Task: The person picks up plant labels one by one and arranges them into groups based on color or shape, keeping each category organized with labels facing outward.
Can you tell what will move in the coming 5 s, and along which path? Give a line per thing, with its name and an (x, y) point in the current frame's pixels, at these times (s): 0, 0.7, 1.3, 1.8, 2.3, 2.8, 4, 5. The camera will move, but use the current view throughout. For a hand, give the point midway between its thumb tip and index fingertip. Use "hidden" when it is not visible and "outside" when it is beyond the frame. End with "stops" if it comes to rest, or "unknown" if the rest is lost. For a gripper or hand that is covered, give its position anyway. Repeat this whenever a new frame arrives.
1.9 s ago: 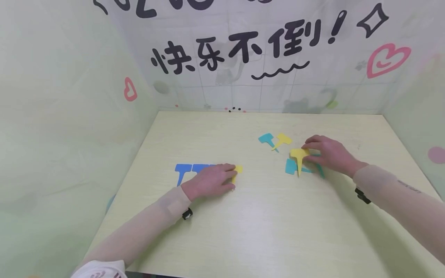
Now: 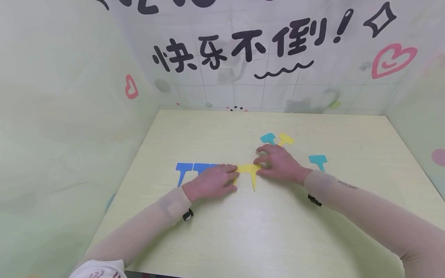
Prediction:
yellow T-shaped plant label: (284, 140) (284, 140) (284, 139) (283, 139) (287, 141) (290, 142) (294, 146) (276, 159)
left hand: (231, 181) (231, 180) (243, 178) (249, 179) stops
right hand: (249, 168) (251, 164) (274, 137) (274, 142) (277, 141) (283, 140) (292, 144) (274, 156)

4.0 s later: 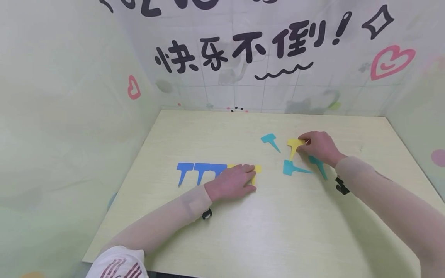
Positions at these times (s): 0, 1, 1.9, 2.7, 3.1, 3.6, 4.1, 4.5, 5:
yellow T-shaped plant label: (294, 146) (276, 158) (270, 173) (273, 172) stops
teal T-shaped plant label: (292, 168) (292, 168) (292, 168) (288, 167) (291, 168) (293, 167) (293, 167) (296, 164) (302, 163)
left hand: (248, 181) (249, 179) (249, 180) (256, 178) (265, 179) stops
right hand: (291, 144) (274, 156) (265, 170) (275, 163) (282, 169) (285, 164) (285, 171) (287, 170) (294, 161)

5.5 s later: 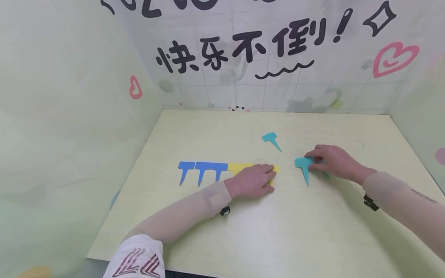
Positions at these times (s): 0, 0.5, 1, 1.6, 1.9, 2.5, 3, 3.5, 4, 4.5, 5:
teal T-shaped plant label: (305, 166) (296, 168) (290, 174) stops
teal T-shaped plant label: (271, 139) (271, 139) (271, 139) (271, 139) (271, 139) (271, 138) (276, 141) (276, 142) (279, 143) (281, 142) (284, 145)
right hand: (300, 163) (292, 166) (286, 171) (284, 165) (281, 144) (270, 144) (271, 140) (270, 142) (272, 142) (276, 139) (280, 142)

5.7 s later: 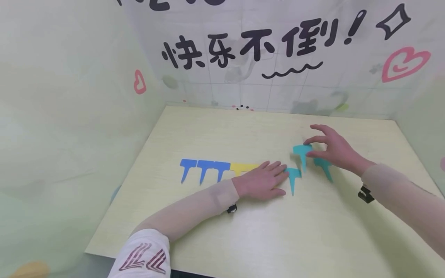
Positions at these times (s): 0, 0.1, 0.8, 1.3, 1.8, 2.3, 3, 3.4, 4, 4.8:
teal T-shaped plant label: (302, 153) (304, 155) (312, 173) (311, 179) stops
teal T-shaped plant label: (323, 164) (323, 164) (323, 164) (323, 164) (323, 164) (325, 164) (329, 162) (330, 163) (335, 164) (335, 180)
right hand: (299, 151) (301, 153) (309, 171) (307, 177) (314, 165) (320, 165) (320, 162) (325, 161) (330, 162) (328, 177)

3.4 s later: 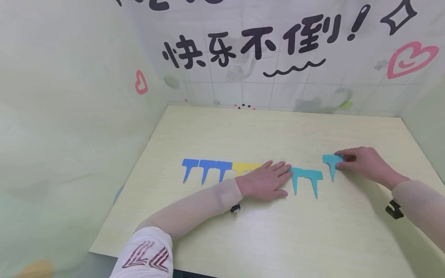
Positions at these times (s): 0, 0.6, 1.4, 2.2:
teal T-shaped plant label: (333, 163) (337, 164) (336, 180) (334, 180)
right hand: (328, 160) (333, 161) (331, 177) (328, 177)

